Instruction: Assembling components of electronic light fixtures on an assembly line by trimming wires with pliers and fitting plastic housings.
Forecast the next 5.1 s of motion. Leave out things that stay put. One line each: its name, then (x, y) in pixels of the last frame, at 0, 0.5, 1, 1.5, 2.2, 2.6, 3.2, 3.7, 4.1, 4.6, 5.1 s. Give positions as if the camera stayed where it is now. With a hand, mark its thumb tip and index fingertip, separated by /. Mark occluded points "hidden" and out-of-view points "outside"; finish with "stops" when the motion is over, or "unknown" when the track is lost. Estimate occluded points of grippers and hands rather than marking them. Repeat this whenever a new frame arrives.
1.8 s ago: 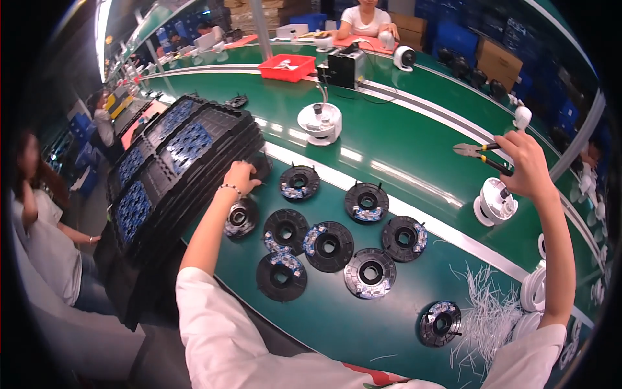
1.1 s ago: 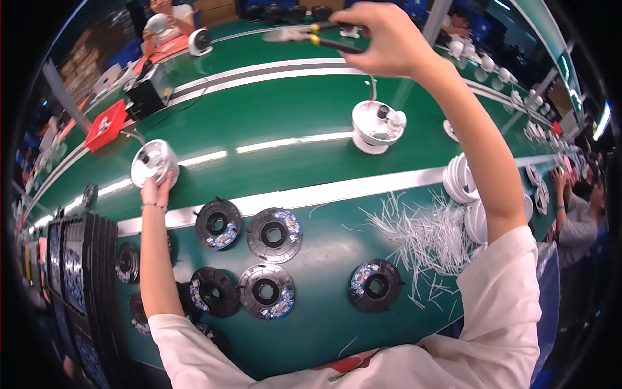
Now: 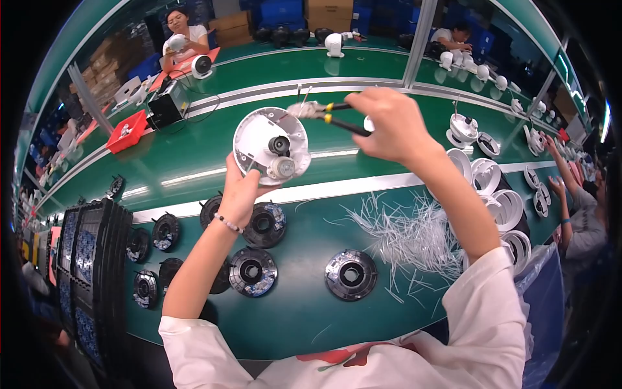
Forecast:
yellow and black cutting pliers: (327, 113) (432, 194) (425, 204) (406, 232) (352, 320) stops
white dome fixture with wires: (271, 147) (295, 100) (309, 94) (367, 136) stops
black disc with circuit board: (351, 275) (351, 275) (351, 275) (351, 275) (323, 260) (297, 260) (292, 256) (296, 257) (296, 255) (321, 269) (321, 273)
white plastic housing ring: hidden (488, 258) (488, 258) (488, 258) (488, 258) (488, 262) (356, 283) (349, 275) (353, 278) (350, 260) (340, 265)
left hand: (258, 174)/(248, 146) (304, 139)/(253, 103) (294, 101)/(288, 95) (315, 134)/(308, 134) (309, 258)/(306, 244) (292, 272)/(280, 254) (299, 278)/(277, 253) (303, 278)/(287, 255) (303, 277)/(284, 254) (335, 296)/(321, 261) (292, 271)/(318, 254)
right hand: (363, 128)/(355, 103) (419, 213)/(430, 192) (408, 223)/(415, 205) (402, 257)/(411, 225) (412, 293)/(420, 293) (473, 251)/(474, 262) (338, 313)/(351, 315) (341, 311)/(345, 253) (338, 312)/(347, 254) (347, 276)/(361, 235) (322, 311)/(348, 237)

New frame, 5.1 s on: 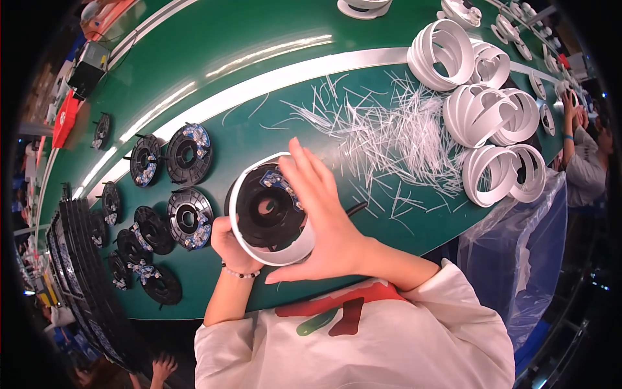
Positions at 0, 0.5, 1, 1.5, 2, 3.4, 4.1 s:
black disc with circuit board: (267, 207) (261, 209) (263, 216) (265, 218) (270, 218) (254, 28) outside
white plastic housing ring: (273, 209) (263, 212) (262, 218) (266, 221) (274, 218) (256, 26) outside
white plastic housing ring: (491, 175) (491, 175) (491, 175) (491, 175) (491, 175) (490, 175) (511, 181)
left hand: (227, 216)/(260, 181) (210, 215)/(256, 170) (209, 201)/(265, 176) (221, 220)/(267, 182) (210, 200)/(260, 176) (217, 27)/(231, 26) (169, 116)/(167, 97)
right hand: (273, 267)/(287, 156) (269, 267)/(284, 158) (277, 264)/(268, 164) (285, 263)/(271, 165) (290, 276)/(280, 152) (477, 192)/(488, 190) (490, 198)/(496, 195)

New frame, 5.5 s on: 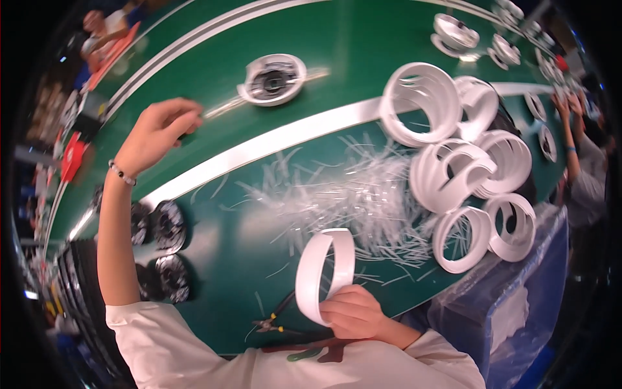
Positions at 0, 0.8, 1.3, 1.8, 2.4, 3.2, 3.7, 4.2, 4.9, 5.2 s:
black disc with circuit board: (185, 128) (207, 108) (194, 178) (230, 213) (247, 224) (232, 251) (239, 265) (247, 267) (254, 152) (269, 79)
white plastic housing ring: (326, 275) (245, 311) (256, 225) (227, 256) (246, 229) (235, 261) (241, 273) (247, 273) (255, 146) (271, 71)
left hand: (194, 116)/(200, 111) (200, 105)/(188, 87) (194, 198)/(177, 178) (187, 203)/(230, 185) (189, 202)/(231, 182) (174, 237)/(212, 204) (168, 231)/(236, 222) (176, 235)/(240, 231) (205, 136)/(232, 125) (209, 76)/(228, 81)
right hand: (326, 313)/(323, 310) (275, 336)/(238, 307) (248, 289)/(294, 183) (243, 301)/(264, 193) (245, 274)/(284, 177) (249, 314)/(246, 217) (267, 311)/(217, 251) (277, 311)/(212, 238) (320, 276)/(354, 226) (427, 249)/(475, 230)

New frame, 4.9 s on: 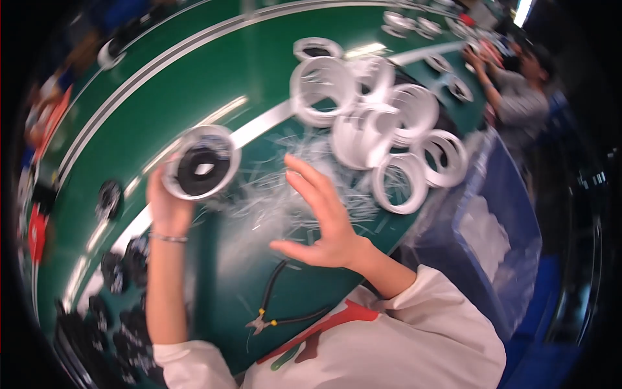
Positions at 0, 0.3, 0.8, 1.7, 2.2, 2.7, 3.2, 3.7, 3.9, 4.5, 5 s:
black disc with circuit board: (202, 168) (200, 110) (183, 100) (176, 108) stops
white plastic housing ring: (202, 162) (201, 103) (183, 99) (175, 108) stops
black disc with circuit board: (109, 199) (109, 199) (109, 199) (132, 174) (144, 238) (216, 261) (211, 271) (208, 266) (205, 267) (198, 262) (200, 254)
white plastic housing ring: (399, 183) (399, 183) (400, 184) (262, 275) (251, 271) (227, 252) (222, 266) (217, 263) (215, 265) (207, 255) (209, 246)
left hand: (161, 164)/(180, 150) (153, 116)/(167, 121) (174, 98)/(178, 103) (129, 169)/(117, 162) (149, 245)/(140, 229) (241, 285)/(216, 253) (177, 248)/(211, 232) (176, 247)/(206, 228) (177, 243)/(206, 227) (172, 265)/(203, 225) (184, 255)/(197, 209)
right hand: (283, 240)/(288, 176) (366, 194)/(395, 161) (387, 199)/(406, 174) (287, 311)/(283, 309) (264, 302)/(229, 243) (236, 301)/(234, 202) (240, 310)/(216, 215) (232, 308)/(208, 221) (235, 304)/(205, 220) (220, 295)/(214, 203) (215, 286)/(229, 199)

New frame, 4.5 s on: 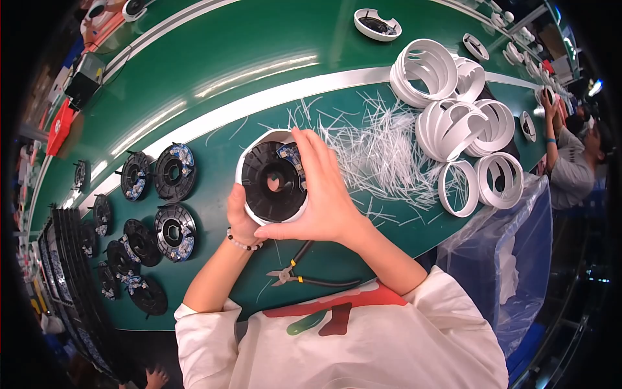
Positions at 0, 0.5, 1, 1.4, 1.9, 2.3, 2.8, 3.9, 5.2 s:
black disc with circuit board: (274, 182) (286, 172) (326, 162) (356, 166) (338, 176) (351, 169) (292, 55) (399, 24) (399, 24)
white plastic housing ring: (275, 180) (287, 171) (312, 165) (346, 170) (334, 183) (347, 174) (295, 53) (400, 24) (400, 24)
black disc with circuit board: (175, 172) (175, 172) (175, 172) (175, 172) (175, 172) (175, 172) (175, 172) (184, 154) (271, 182)
white plastic housing ring: (458, 188) (458, 188) (458, 188) (458, 188) (458, 188) (458, 188) (461, 185) (289, 231) (273, 185)
left hand: (226, 180)/(274, 150) (249, 171)/(274, 131) (236, 144)/(280, 124) (279, 135)/(300, 143) (293, 149)/(324, 161) (297, 152)/(322, 156) (265, 61)/(261, 69) (176, 149)/(169, 143) (203, 167)/(273, 145)
right hand: (265, 230)/(302, 130) (261, 219)/(315, 133) (279, 232)/(321, 145) (326, 212)/(329, 185) (347, 198)/(356, 179) (359, 192)/(375, 157) (445, 205)/(452, 203) (296, 269)/(290, 196) (266, 239)/(295, 130)

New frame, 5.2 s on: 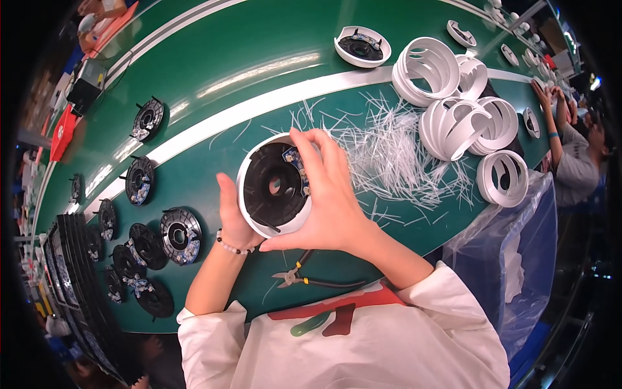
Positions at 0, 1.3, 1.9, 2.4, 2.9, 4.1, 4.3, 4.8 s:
black disc with circuit board: (276, 184) (264, 54) stops
white plastic housing ring: (278, 187) (264, 53) stops
black disc with circuit board: (147, 119) (147, 119) (191, 99) (267, 143) (281, 175) (284, 159) (258, 89) (235, 69)
white plastic housing ring: (465, 132) (489, 140) (313, 228) (322, 168) (294, 176) (288, 162) (259, 88) (234, 68)
left hand: (208, 170)/(277, 147) (209, 54)/(204, 50) (187, 97)/(183, 88) (254, 163)/(235, 145) (234, 150)/(285, 143) (253, 159)/(271, 118) (220, 80)/(237, 75) (184, 75)/(175, 68)
right hand: (272, 240)/(299, 131) (466, 156)/(470, 158) (307, 277)/(277, 221) (304, 214)/(349, 125) (286, 226)/(332, 127) (268, 233)/(332, 138) (352, 215)/(414, 156) (436, 132)/(446, 137)

